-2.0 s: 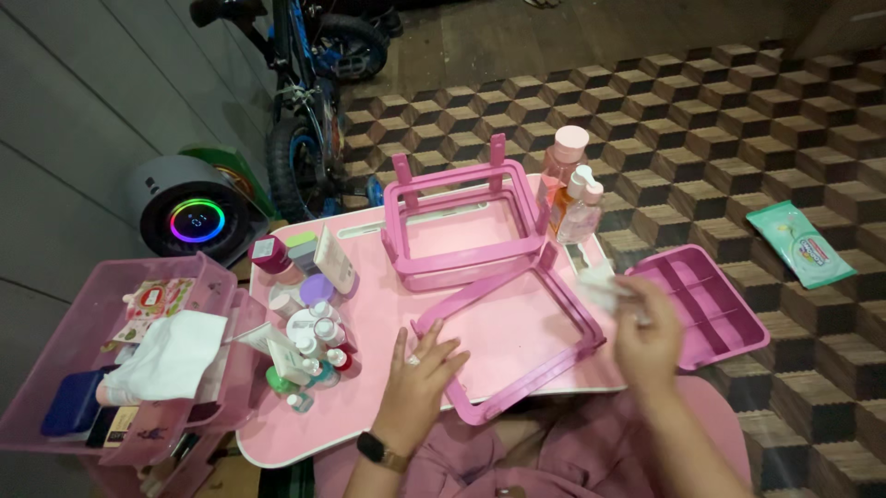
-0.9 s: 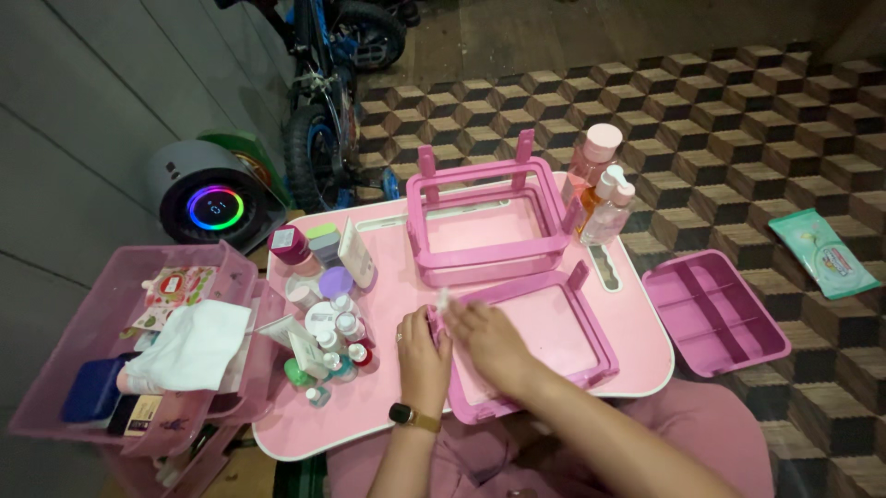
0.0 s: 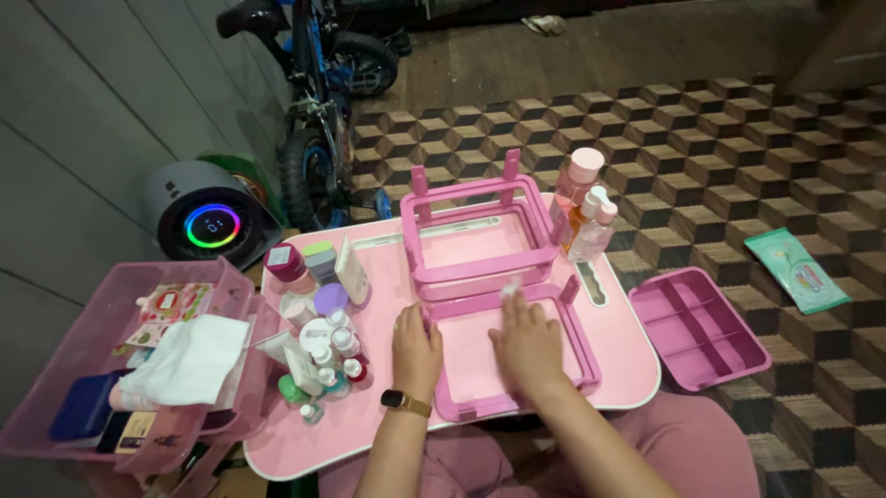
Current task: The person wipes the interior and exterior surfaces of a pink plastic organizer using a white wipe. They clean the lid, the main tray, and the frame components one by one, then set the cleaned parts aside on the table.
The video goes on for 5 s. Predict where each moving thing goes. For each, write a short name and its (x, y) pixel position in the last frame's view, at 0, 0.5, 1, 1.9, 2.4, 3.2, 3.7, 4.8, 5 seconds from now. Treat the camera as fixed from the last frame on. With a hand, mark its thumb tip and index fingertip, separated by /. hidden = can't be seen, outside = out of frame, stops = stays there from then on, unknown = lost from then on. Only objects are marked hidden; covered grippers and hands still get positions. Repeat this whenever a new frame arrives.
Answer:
pink rectangular plastic frame: (512, 351) (513, 349) (507, 350) (511, 349) (509, 350) (510, 349) (510, 344) (504, 368) (499, 367)
small crumpled white wipe: (509, 290) (482, 300) (544, 282) (582, 371) (568, 307) (557, 307) (445, 335) (441, 366) (442, 316)
right hand: (495, 335)/(510, 293) (486, 337)/(485, 308) (554, 311)/(548, 287) (623, 384)/(603, 378) (597, 338)/(571, 306) (585, 336)/(559, 313) (492, 347)/(454, 340) (471, 394)/(451, 388) (450, 346)/(444, 333)

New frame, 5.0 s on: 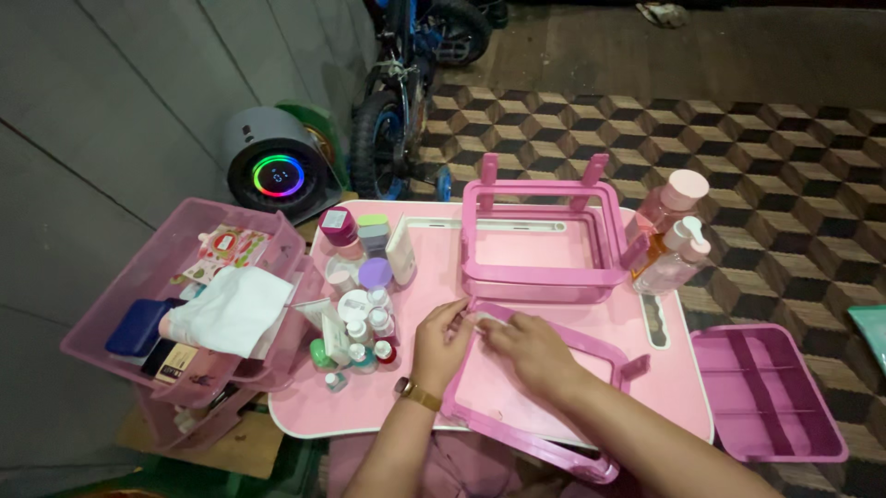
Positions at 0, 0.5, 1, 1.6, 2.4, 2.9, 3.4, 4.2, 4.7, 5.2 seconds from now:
small crumpled white wipe: (485, 320) (456, 392) (467, 344) (466, 353) (485, 322) (492, 316) (486, 329) (502, 310) (499, 305) (491, 304)
left hand: (469, 318)/(468, 299) (455, 316)/(467, 296) (443, 304)/(464, 293) (441, 307)/(466, 294) (439, 307)/(466, 292) (429, 308)/(463, 289) (438, 307)/(466, 291) (448, 306)/(469, 292) (455, 307)/(469, 291) (459, 309)/(469, 293)
right hand: (486, 353)/(483, 338) (485, 407)/(461, 402) (464, 371)/(461, 352) (484, 387)/(451, 379) (501, 358)/(471, 336) (493, 345)/(471, 327) (500, 361)/(471, 350) (511, 353)/(494, 314) (500, 340)/(496, 299) (509, 332)/(491, 299)

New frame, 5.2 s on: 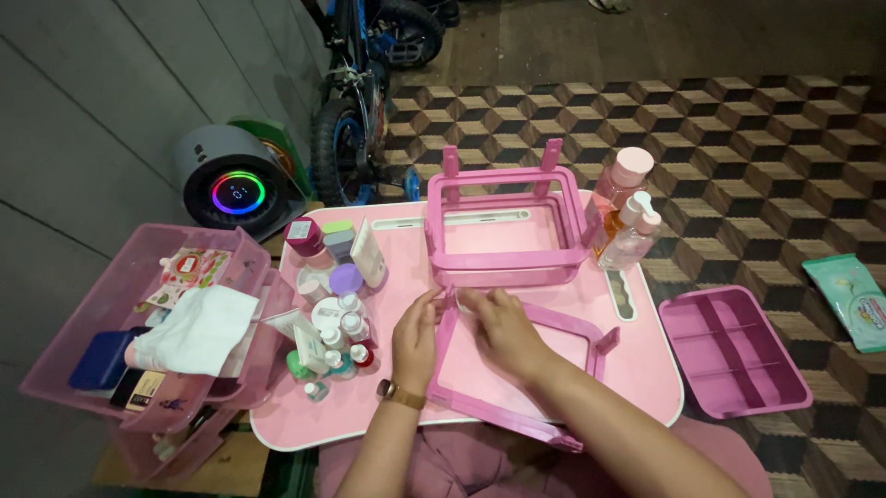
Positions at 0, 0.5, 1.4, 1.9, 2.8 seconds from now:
pink rectangular plastic frame: (516, 367) (515, 369) (522, 374) (522, 366) (535, 359)
small crumpled white wipe: (461, 297) (459, 318) (460, 399) (569, 409) (661, 369)
left hand: (430, 306)/(439, 290) (425, 305)/(439, 291) (450, 318)/(447, 295) (448, 316)/(442, 292) (495, 414)/(492, 395)
right hand: (481, 323)/(460, 293) (472, 347)/(452, 326) (488, 382)/(464, 391) (604, 415)/(571, 411) (683, 406)/(674, 390)

